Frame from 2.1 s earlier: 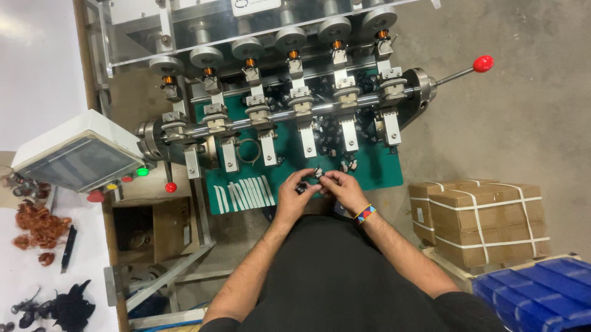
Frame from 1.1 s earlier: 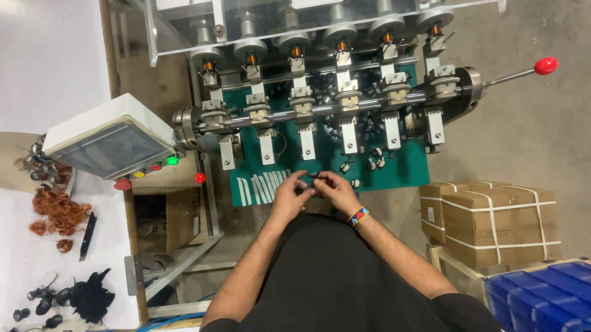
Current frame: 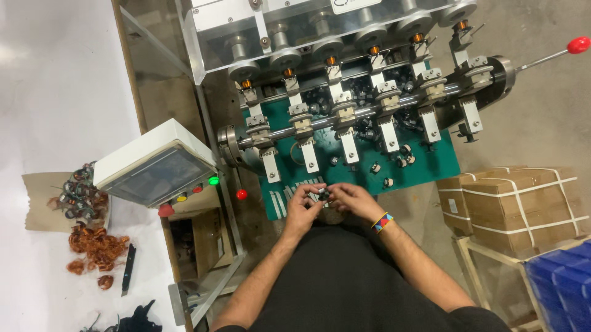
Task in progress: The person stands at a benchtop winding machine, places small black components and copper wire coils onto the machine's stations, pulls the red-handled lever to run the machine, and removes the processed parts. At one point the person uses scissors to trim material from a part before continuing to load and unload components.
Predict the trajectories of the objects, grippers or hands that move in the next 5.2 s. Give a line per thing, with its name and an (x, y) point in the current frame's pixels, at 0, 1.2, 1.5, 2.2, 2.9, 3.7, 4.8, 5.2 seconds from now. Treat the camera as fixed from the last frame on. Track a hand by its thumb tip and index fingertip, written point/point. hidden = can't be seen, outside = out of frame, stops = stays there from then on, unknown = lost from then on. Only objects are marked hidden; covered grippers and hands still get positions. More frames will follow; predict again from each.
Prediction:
black plastic bobbin: (322, 194) (285, 192) (284, 189) hidden hidden hidden hidden hidden
handful of taped bobbins: (404, 160) (404, 160) (404, 160) (404, 160) (392, 163) (379, 167) (327, 197) outside
left hand: (322, 202)/(317, 193) (258, 199)/(245, 190) (210, 195)/(177, 180) (297, 234)/(291, 223) (278, 256)/(275, 261) (323, 275)/(317, 280) (319, 301)/(323, 307) (309, 326)/(301, 323)
right hand: (339, 187)/(333, 188) (287, 199)/(286, 194) (287, 186)/(286, 185) (367, 198)/(374, 183) (372, 169)/(385, 146) (377, 175)/(373, 161) (323, 202)/(324, 199) outside

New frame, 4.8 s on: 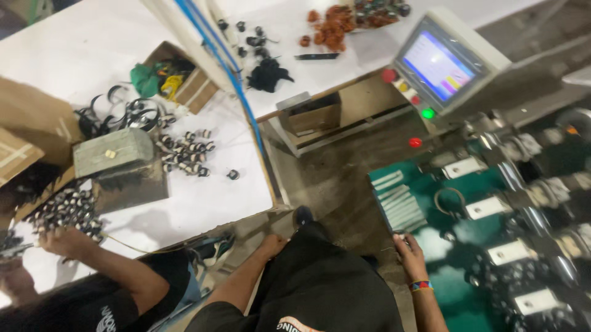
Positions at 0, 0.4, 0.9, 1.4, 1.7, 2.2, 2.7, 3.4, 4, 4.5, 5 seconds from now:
black cloth: (268, 75) (268, 75) (268, 75) (268, 75) (268, 75) (269, 81) (253, 91) (239, 96) (242, 97) (271, 84) (270, 64)
handful of taped bobbins: (401, 240) (255, 183) (213, 170) hidden hidden hidden hidden hidden hidden hidden hidden
left hand: (296, 238)/(288, 242) (277, 229)/(276, 222) (277, 202)/(280, 198) (315, 139)/(314, 125) (302, 87)/(292, 68) (276, 86)/(274, 73) (263, 92)/(257, 80) (252, 101)/(247, 88) (255, 99)/(250, 88) (277, 87)/(275, 73) (272, 73)/(263, 68)
right hand: (395, 236)/(395, 236) (257, 194)/(256, 182) (237, 177)/(233, 160) (390, 251)/(400, 250) (367, 254)/(371, 251) (322, 143)/(326, 138) (322, 156)/(327, 153) (323, 158)/(328, 155) (323, 164)/(329, 160) (314, 176)/(317, 166) (325, 158)/(325, 153)

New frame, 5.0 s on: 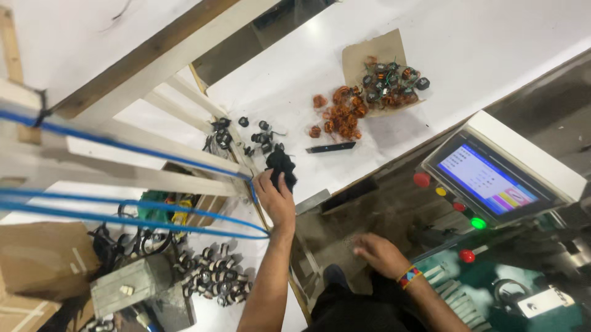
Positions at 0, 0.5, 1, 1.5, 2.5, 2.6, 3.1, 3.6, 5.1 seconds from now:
black cloth: (281, 169) (342, 219) (355, 233) (369, 272) (285, 186) stops
small piece of copper wire: hidden hidden hidden hidden hidden (348, 100) (338, 120) (341, 130) (319, 167)
left hand: (284, 177)/(273, 173) (315, 245)/(322, 237) (350, 281)/(346, 228) (360, 328)/(368, 270) (340, 210)/(333, 197) (340, 212)/(337, 203) (335, 129)/(331, 123) (341, 138)/(334, 134) (318, 172)/(318, 167)
right hand: (356, 252)/(355, 242) (356, 198)/(359, 191) (357, 259)/(354, 227) (369, 236)/(363, 247) (350, 102)/(354, 87) (351, 110)/(349, 100) (340, 131)/(339, 119) (342, 139)/(345, 128) (434, 319)/(438, 312)

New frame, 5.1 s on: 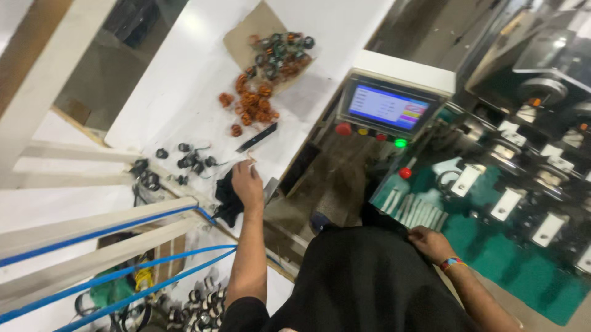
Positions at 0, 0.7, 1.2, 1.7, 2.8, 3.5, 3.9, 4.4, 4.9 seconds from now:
small piece of copper wire: (250, 161) (261, 155) (261, 155) (261, 155) hidden (244, 160) (256, 153) (265, 158) (264, 162)
left hand: (253, 166)/(250, 161) (383, 145)/(383, 157) (381, 151)/(385, 162) (386, 151)/(386, 160) (369, 190)/(366, 195) (246, 154)/(240, 153) (256, 152)/(253, 150) (264, 161)/(260, 156) (255, 154)/(258, 153)
right hand: (406, 236)/(407, 229) outside unknown

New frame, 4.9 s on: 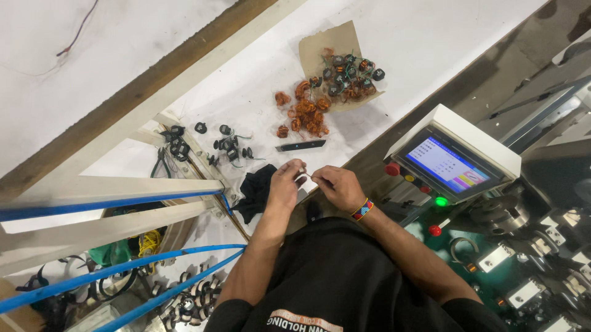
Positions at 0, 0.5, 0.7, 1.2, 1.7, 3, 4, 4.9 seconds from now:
black cloth: (256, 191) (256, 191) (256, 191) (256, 191) (256, 191) (324, 158) (362, 121) (338, 194)
small piece of copper wire: (308, 176) (310, 129) hidden hidden hidden hidden hidden hidden
left hand: (296, 163)/(299, 162) (296, 183)/(297, 179) (323, 209)/(320, 206) (322, 187)/(320, 190) (332, 204)/(331, 201) (328, 160)/(334, 146) (358, 120)/(363, 106) (347, 208)/(326, 178)
right hand: (315, 179)/(314, 176) (311, 130)/(310, 122) (317, 130)/(319, 115) (397, 281)/(394, 273) (399, 315)/(398, 310) (367, 251)/(367, 244) (384, 272)/(384, 262) (332, 197)/(322, 196)

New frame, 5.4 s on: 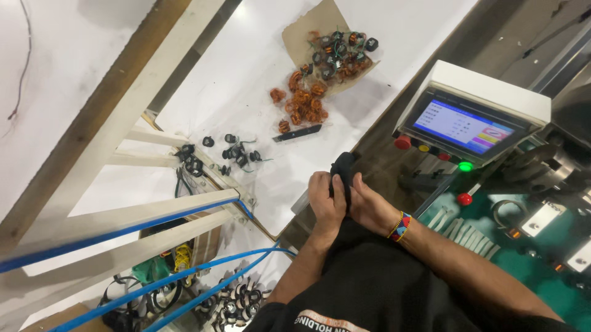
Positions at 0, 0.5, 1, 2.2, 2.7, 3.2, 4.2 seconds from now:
black cloth: (344, 175) (352, 167) (326, 191) hidden hidden hidden hidden
left hand: (337, 175)/(334, 179) (361, 181)/(334, 156) (310, 176)/(317, 180) (429, 282)/(421, 268) outside outside outside
right hand: (359, 175)/(328, 184) (358, 170)/(344, 169) (327, 199)/(321, 195) outside outside outside outside

